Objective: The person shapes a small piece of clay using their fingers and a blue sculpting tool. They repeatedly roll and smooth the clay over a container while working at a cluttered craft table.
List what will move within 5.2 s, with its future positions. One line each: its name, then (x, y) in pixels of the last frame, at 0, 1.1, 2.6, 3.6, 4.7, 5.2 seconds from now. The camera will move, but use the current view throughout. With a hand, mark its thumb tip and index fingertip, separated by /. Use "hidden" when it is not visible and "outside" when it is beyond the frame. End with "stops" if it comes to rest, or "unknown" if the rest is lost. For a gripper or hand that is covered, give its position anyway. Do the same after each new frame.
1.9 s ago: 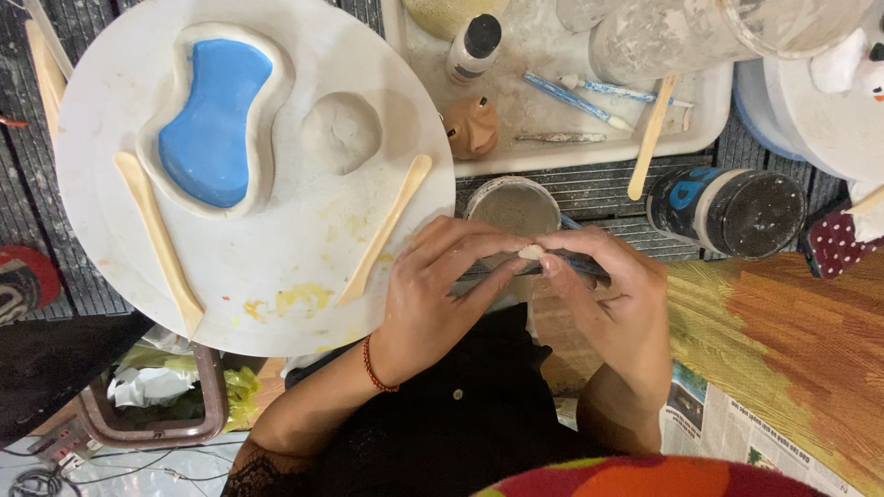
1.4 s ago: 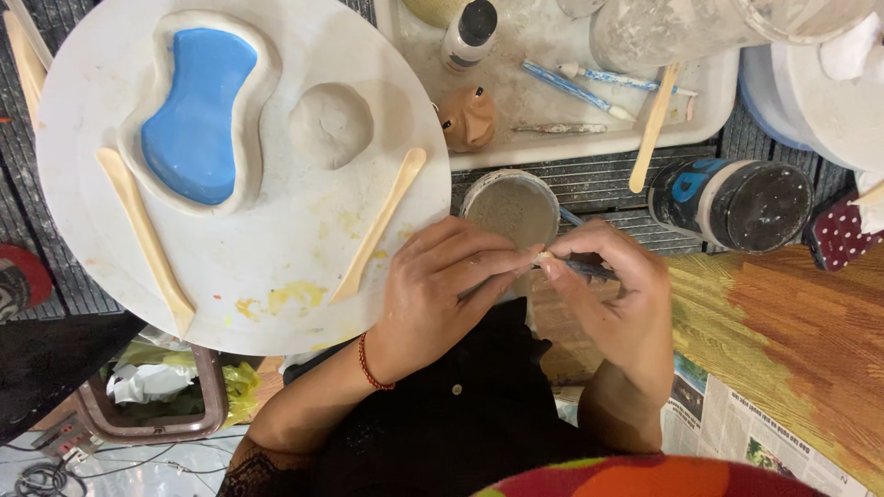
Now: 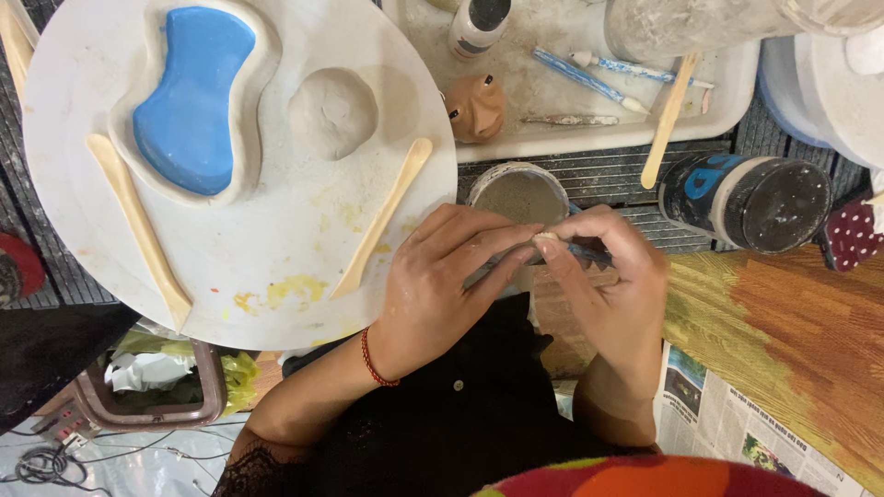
left hand: (524, 257)/(528, 227) (511, 254)/(533, 215) (510, 249)/(524, 220) (510, 249)/(522, 221) (508, 251)/(521, 223) (509, 242)/(519, 212)

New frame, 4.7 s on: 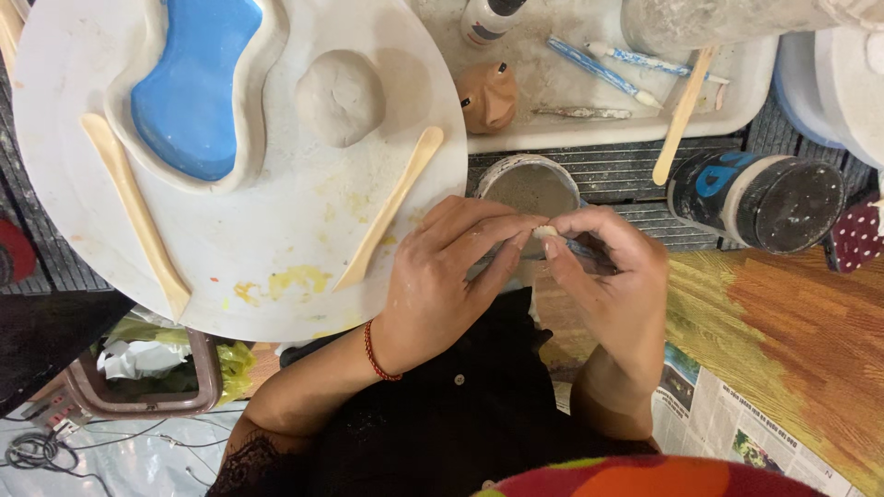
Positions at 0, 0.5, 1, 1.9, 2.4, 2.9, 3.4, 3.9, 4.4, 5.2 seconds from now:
blue sculpting tool with white tips: (580, 248) (574, 243) (573, 244) (572, 246) (548, 224) (548, 221) (541, 216) stops
small piece of clay: (544, 231) (541, 228) (545, 226) (520, 228) (467, 207) hidden hidden hidden (459, 204) (460, 207)
left hand: (517, 248)/(533, 219) (519, 238)/(532, 208) (523, 246)/(533, 212) (524, 244)/(526, 213) (479, 219)/(471, 196) (482, 228)/(486, 207) (473, 221)/(477, 205) (473, 223)/(484, 210) (469, 215)/(433, 161) (478, 216)/(445, 165)
right hand: (544, 238)/(553, 227) (546, 239)/(557, 218) (554, 235)/(573, 219) (564, 257)/(566, 229) (581, 245)/(595, 220) (580, 238)/(581, 207) (563, 227)/(579, 209) (526, 217)/(569, 205) (570, 227)/(580, 202) (564, 225)/(574, 203)

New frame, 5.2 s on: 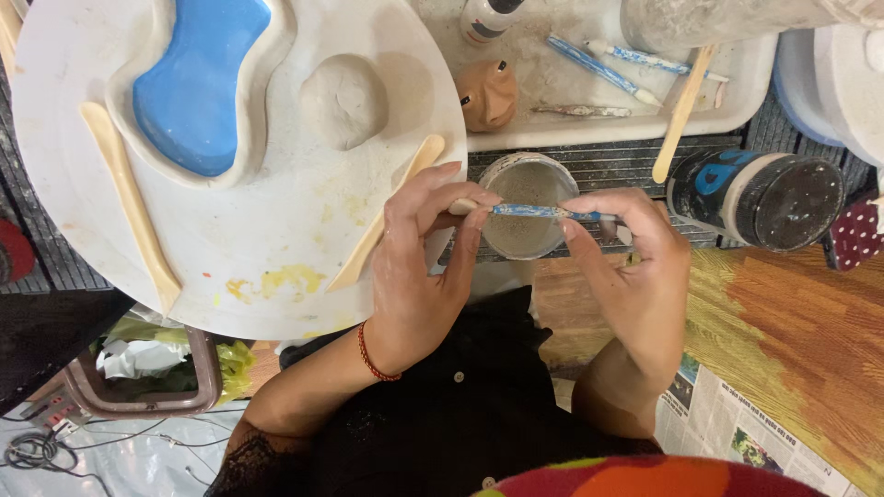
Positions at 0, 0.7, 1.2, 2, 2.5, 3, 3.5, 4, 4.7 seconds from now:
left hand: (480, 215)/(448, 163) (477, 216)/(456, 170) (474, 215)/(469, 187) (470, 221)/(472, 212) (467, 211)/(462, 188) (471, 215)/(474, 192) (489, 216)/(462, 163) (487, 220)/(480, 181) (476, 215)/(474, 187)
right hand: (566, 225)/(576, 202) (589, 231)/(580, 206) (567, 223)/(573, 205) (530, 214)/(568, 201) (565, 230)/(567, 206) (543, 223)/(567, 213) (577, 228)/(589, 204) (578, 221)/(586, 199) (551, 213)/(571, 198)

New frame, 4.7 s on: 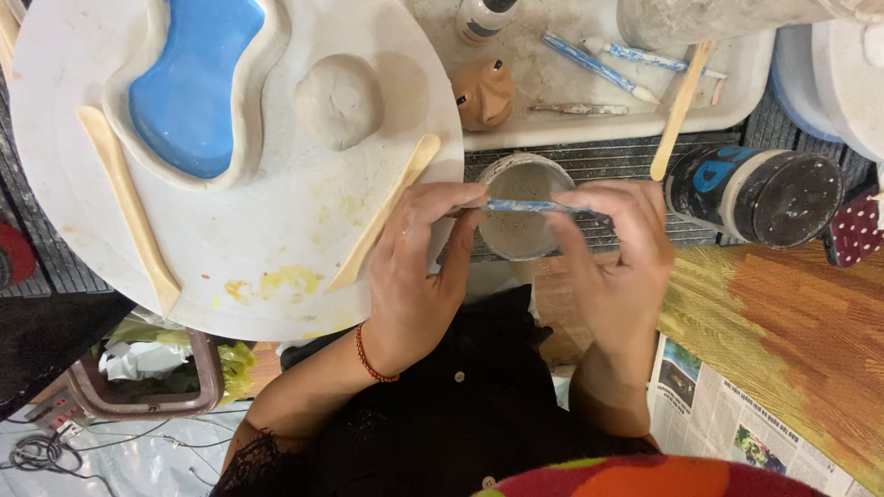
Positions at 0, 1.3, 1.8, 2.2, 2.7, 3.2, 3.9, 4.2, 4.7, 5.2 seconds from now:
left hand: (473, 215)/(470, 187) (481, 221)/(484, 177) (479, 219)/(474, 178) (477, 217)/(471, 176) (478, 218)/(468, 178) (476, 221)/(470, 167) (476, 217)/(481, 180) (478, 217)/(480, 182) (481, 218)/(483, 185) (473, 217)/(459, 170)
right hand: (548, 213)/(568, 197) (521, 214)/(576, 214) (541, 217)/(583, 210) (516, 215)/(569, 202) (520, 214)/(575, 193) (595, 223)/(615, 212) (554, 215)/(609, 211) (586, 224)/(612, 218) (553, 218)/(604, 221) (586, 221)/(608, 218)

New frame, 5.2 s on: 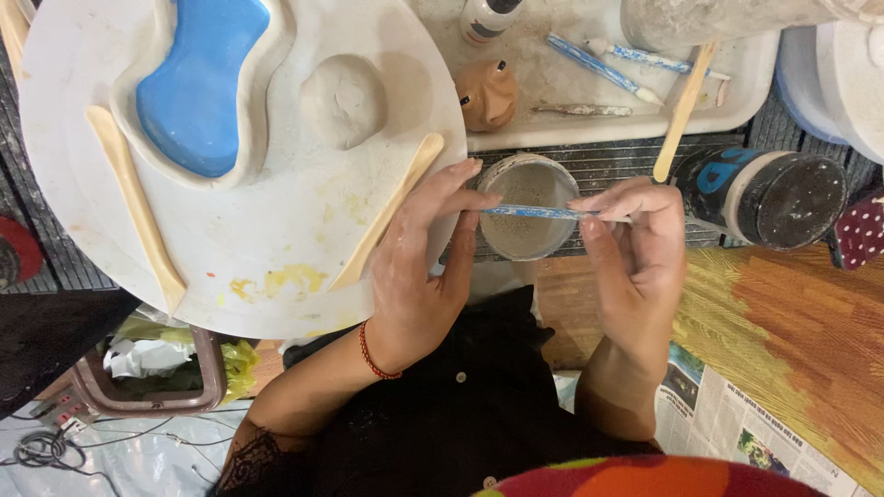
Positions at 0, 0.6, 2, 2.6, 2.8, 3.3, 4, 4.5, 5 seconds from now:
left hand: (473, 215)/(459, 168) (474, 221)/(471, 174) (480, 218)/(485, 169) (473, 217)/(490, 184) (478, 218)/(492, 188) (479, 222)/(497, 174) (482, 224)/(500, 195) (485, 222)/(494, 184) (486, 225)/(459, 160)
right hand: (587, 220)/(609, 216) (525, 212)/(593, 205) (575, 220)/(592, 211) (571, 218)/(582, 205) (578, 221)/(593, 190) (618, 227)/(624, 180) (585, 214)/(661, 152) (582, 217)/(652, 162) (555, 220)/(627, 165)

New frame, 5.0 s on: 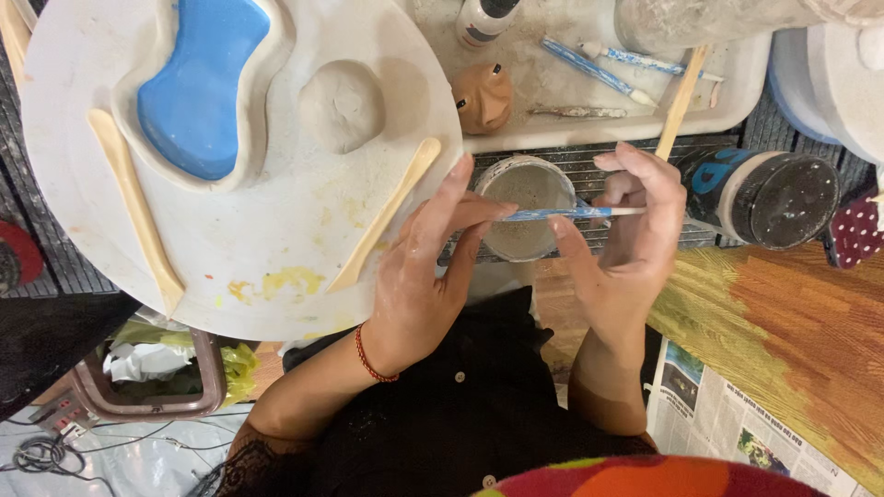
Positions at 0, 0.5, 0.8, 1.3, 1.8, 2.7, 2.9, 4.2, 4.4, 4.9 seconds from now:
blue sculpting tool with white tips: (555, 213) (543, 227) (549, 250) (521, 288) (496, 225) (525, 246) (541, 260) hidden hidden hidden
clay-smeared blue sculpting tool: hidden hidden hidden (344, 134) (344, 134) (344, 134) (344, 134) (500, 182) (510, 175) (545, 222)
left hand: (486, 226)/(460, 161) (494, 245)/(471, 166) (497, 259)/(482, 198) (479, 314)/(489, 284) (454, 305)/(454, 267) (503, 286)/(507, 268) (515, 283)/(521, 280) (465, 223)/(479, 206) (474, 217)/(480, 198) (497, 242)/(503, 204)
right hand: (554, 220)/(626, 165) (533, 232)/(598, 184) (603, 253)/(629, 218) (545, 282)/(530, 280) (538, 267)/(539, 248) (544, 275)/(554, 264) (565, 270)/(580, 254) (527, 208)/(538, 191) (530, 202)/(546, 191) (598, 269)/(612, 253)

